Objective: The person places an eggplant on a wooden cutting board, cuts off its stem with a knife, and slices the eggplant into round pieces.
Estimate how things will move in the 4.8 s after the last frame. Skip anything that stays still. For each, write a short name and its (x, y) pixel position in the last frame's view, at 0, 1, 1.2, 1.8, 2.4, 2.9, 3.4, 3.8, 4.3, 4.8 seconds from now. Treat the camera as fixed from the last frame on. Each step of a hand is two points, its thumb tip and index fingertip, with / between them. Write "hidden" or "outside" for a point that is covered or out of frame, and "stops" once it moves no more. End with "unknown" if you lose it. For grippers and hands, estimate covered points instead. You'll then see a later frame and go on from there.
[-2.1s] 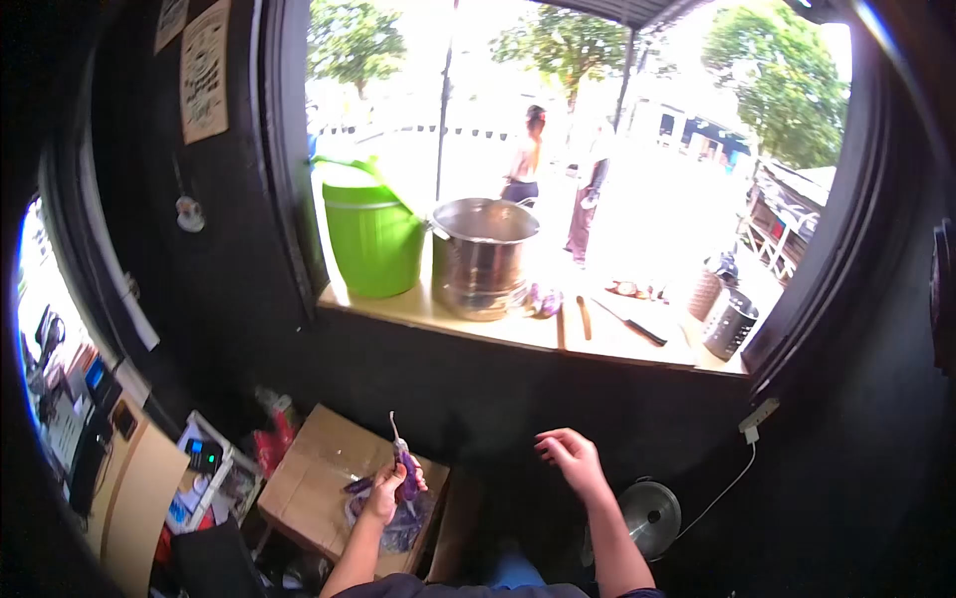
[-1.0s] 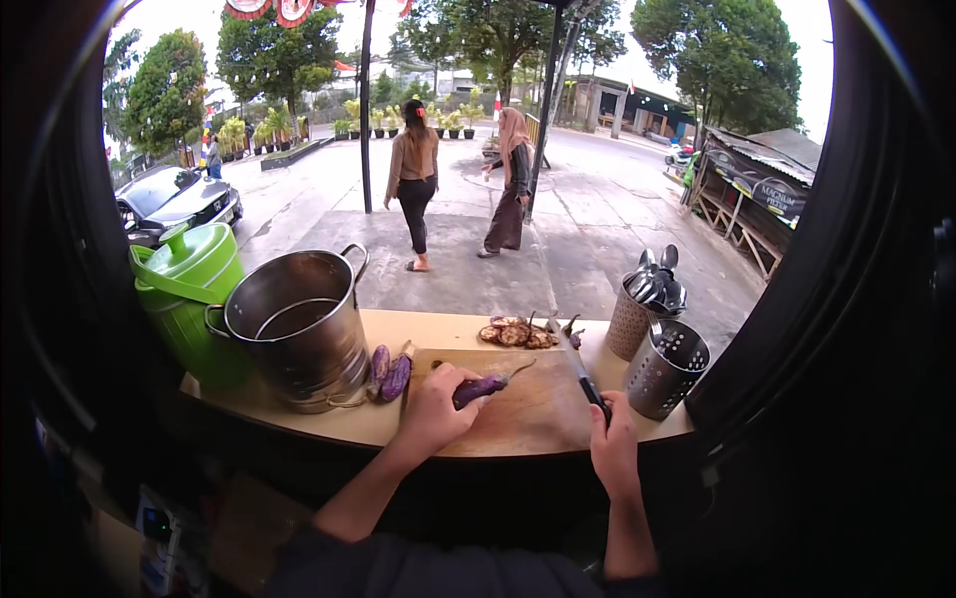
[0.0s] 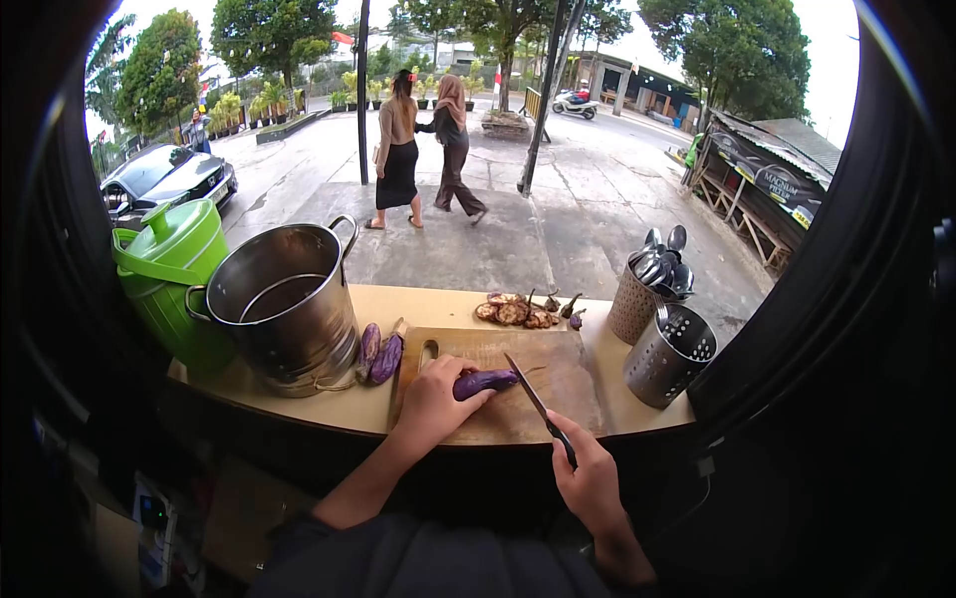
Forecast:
black-handled knife: (539, 407) (509, 383) (499, 366) (527, 409) (525, 440) (534, 440) (520, 415) (507, 392) (491, 362) (495, 371)
right hand: (559, 444)/(557, 414) (523, 421)/(523, 398) (514, 399)/(513, 376) (547, 446)/(546, 423) (533, 463)/(526, 434) (537, 454)/(535, 425) (534, 453)/(535, 424) (521, 430)/(523, 409) (499, 399)/(503, 374) (509, 416)/(511, 393)

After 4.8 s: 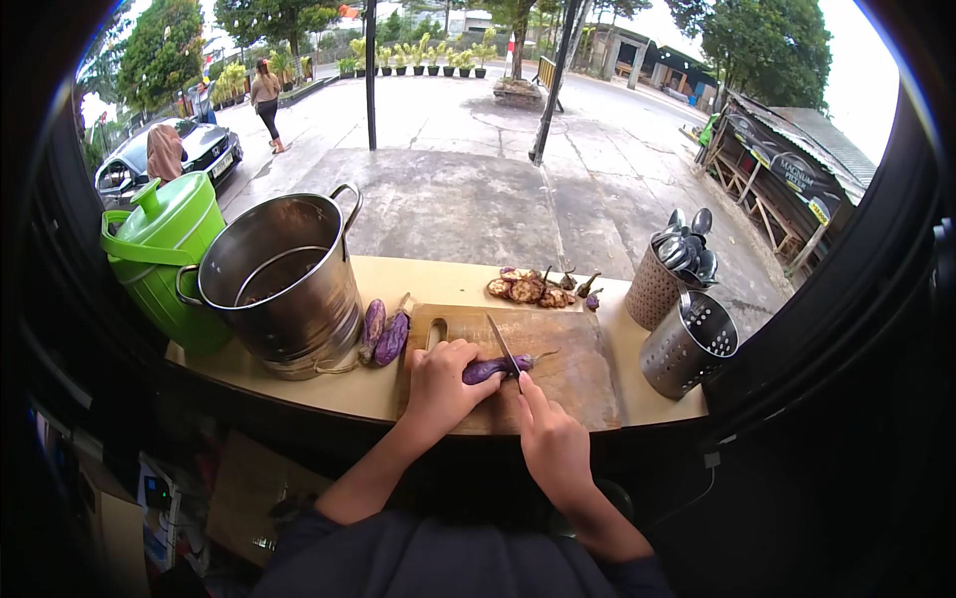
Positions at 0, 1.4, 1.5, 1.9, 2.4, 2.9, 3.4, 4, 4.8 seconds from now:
black-handled knife: (509, 359) (518, 391) (521, 396) (538, 372) (525, 338) (567, 276) (567, 258) (593, 293) (545, 373)
eggplant stem end: hidden hidden (524, 374) (524, 374) (532, 367) (575, 299) (589, 307) (583, 306) (590, 301)
left hand: (496, 378)/(479, 369) (498, 380)/(478, 370) (497, 380)/(478, 367) (501, 379)/(481, 365) (464, 347)/(464, 337) (482, 359)/(474, 354) (487, 366)/(476, 359) (493, 372)/(480, 361) (499, 379)/(481, 359)
right hand: (522, 406)/(525, 381) (532, 433)/(535, 410) (534, 435)/(537, 413) (545, 398)/(558, 384) (545, 371)/(556, 357) (586, 288)/(582, 288) (575, 283)/(598, 281) (581, 300)/(589, 305) (551, 405)/(565, 388)

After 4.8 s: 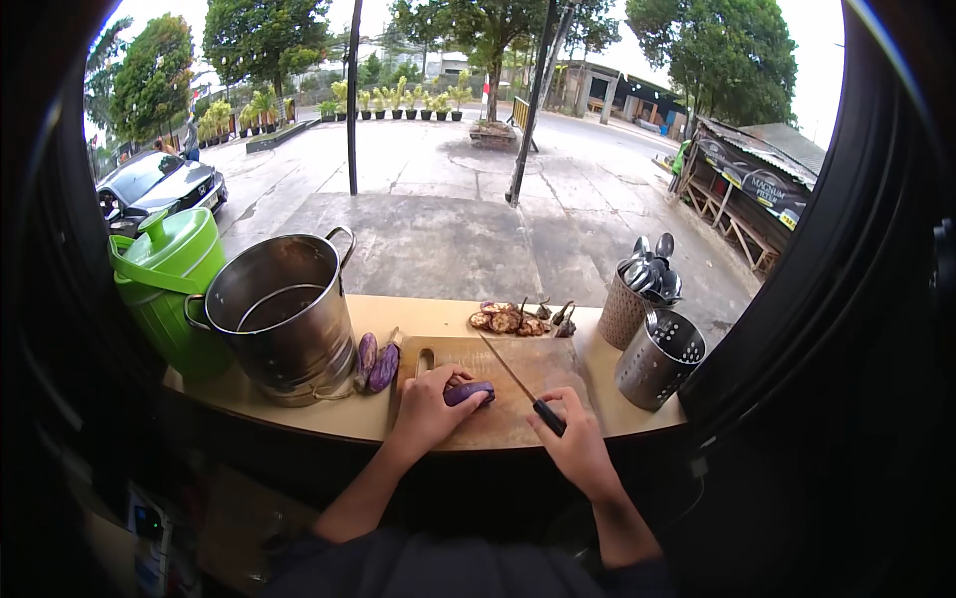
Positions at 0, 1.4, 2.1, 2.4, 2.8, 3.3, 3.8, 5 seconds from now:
black-handled knife: (524, 389) (490, 393) (478, 369) (474, 362) (475, 363) (474, 365) (478, 380) (486, 403)
left hand: (483, 397)/(467, 381) (465, 390)/(467, 374) stops
right hand: (532, 417)/(544, 401) (501, 436)/(502, 406) (489, 405)/(488, 377) (486, 402)/(485, 375) (486, 404)/(487, 374) (487, 403)/(486, 376) (487, 415)/(489, 389) (499, 434)/(498, 405)

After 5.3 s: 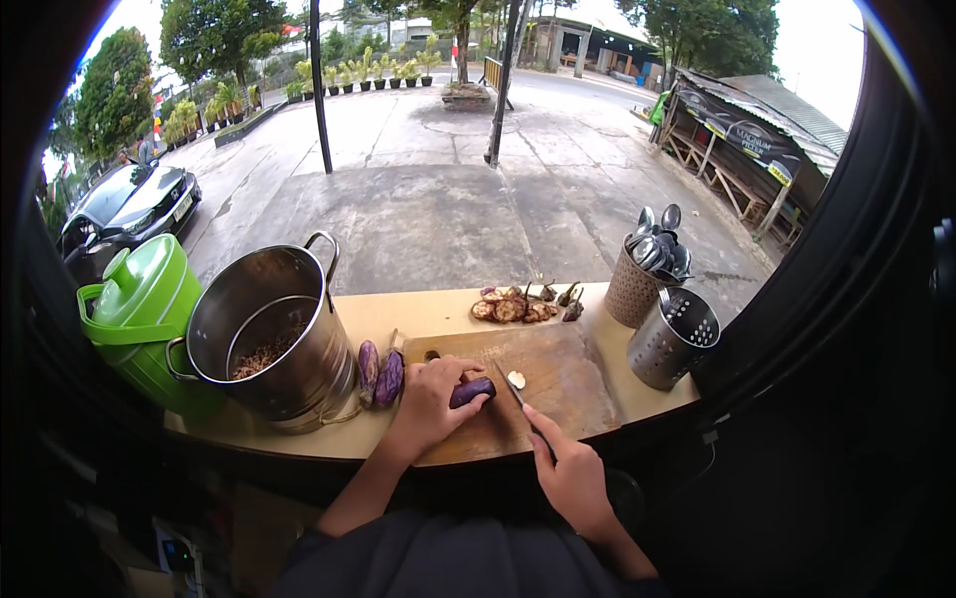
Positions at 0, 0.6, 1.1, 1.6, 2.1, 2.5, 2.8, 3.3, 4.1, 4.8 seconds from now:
black-handled knife: (523, 405) (496, 392) (492, 383) (495, 389) (497, 399) (499, 404) (504, 408) (512, 401) (505, 407) (502, 404)
left hand: (483, 400)/(481, 373) (481, 402)/(472, 389) (482, 400)/(471, 390) (482, 400)/(470, 389) (485, 400)/(469, 389) (483, 400)/(467, 387) (484, 400)/(484, 382) (479, 399)/(504, 373) (481, 393)/(457, 378) (481, 393)/(460, 390)
right hand: (532, 440)/(530, 406) (513, 438)/(511, 403) (507, 428)/(505, 394) (512, 438)/(507, 403) (517, 441)/(512, 411) (517, 444)/(511, 414) (520, 436)/(514, 406) (528, 436)/(525, 405) (526, 456)/(520, 416) (524, 451)/(518, 416)

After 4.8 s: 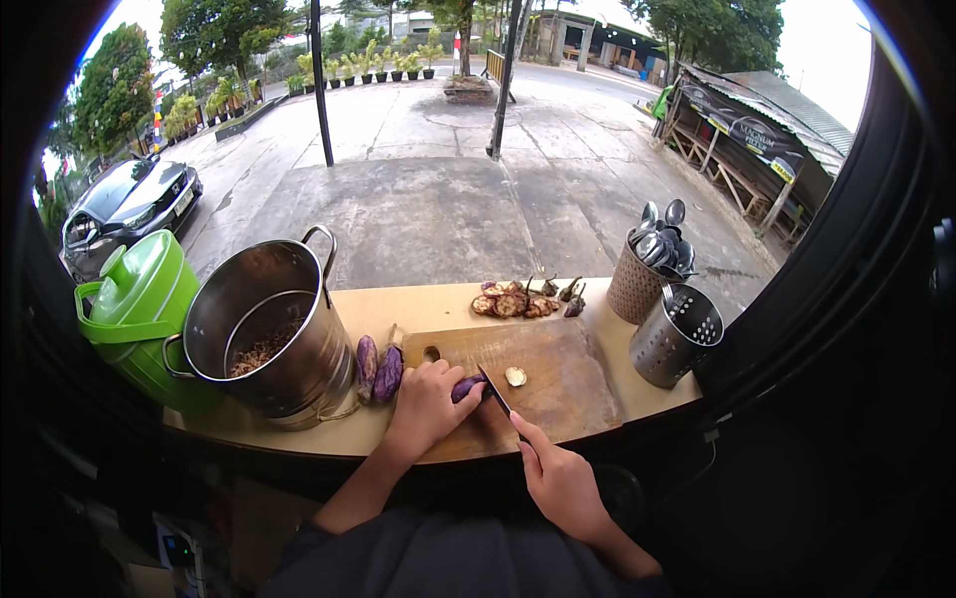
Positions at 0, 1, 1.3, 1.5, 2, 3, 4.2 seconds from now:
black-handled knife: (502, 402) (481, 371) (487, 386) (482, 378) (489, 391) (519, 400) (495, 396)
left hand: (481, 390)/(460, 386) (481, 395)/(463, 388) (480, 391)/(460, 388) (480, 390)/(459, 386) (481, 392)/(457, 387) (483, 394)/(492, 357) (477, 394)/(457, 387)
right hand: (524, 450)/(518, 415) (497, 413)/(493, 378) (505, 431)/(503, 400) (497, 417)/(494, 387) (502, 430)/(500, 400) (532, 430)/(528, 400) (515, 448)/(509, 411)

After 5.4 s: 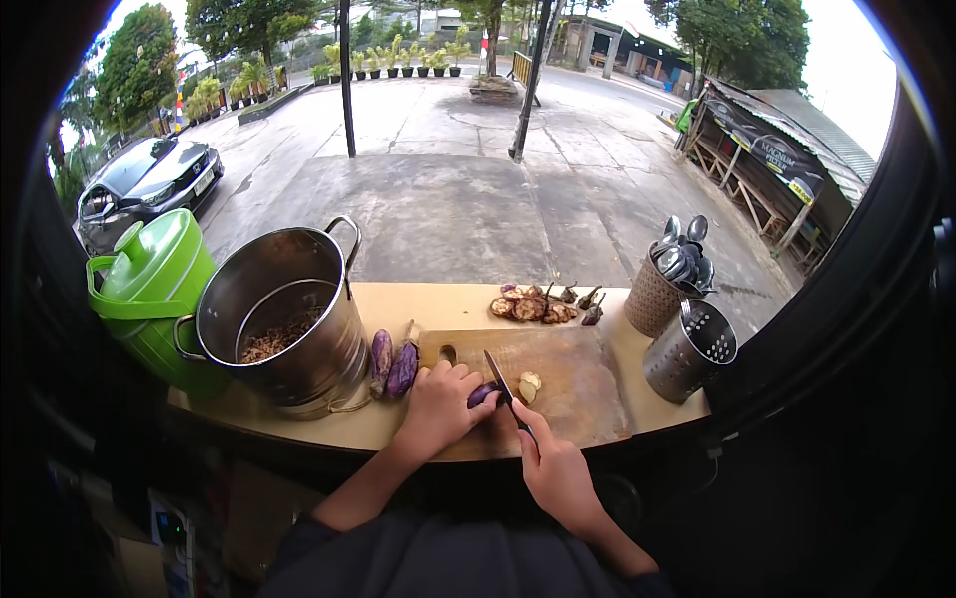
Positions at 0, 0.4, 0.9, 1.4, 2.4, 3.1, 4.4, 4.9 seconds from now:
black-handled knife: (505, 390) (506, 393) (507, 396) (501, 396) (530, 406) (536, 409) (510, 397) (508, 397)
left hand: (494, 400)/(475, 392) (492, 397)/(476, 390) (495, 397)/(479, 389) (494, 396)/(476, 389) (500, 407)/(522, 381) (496, 394)/(474, 378) (498, 403)/(478, 398) (498, 402)/(477, 398)

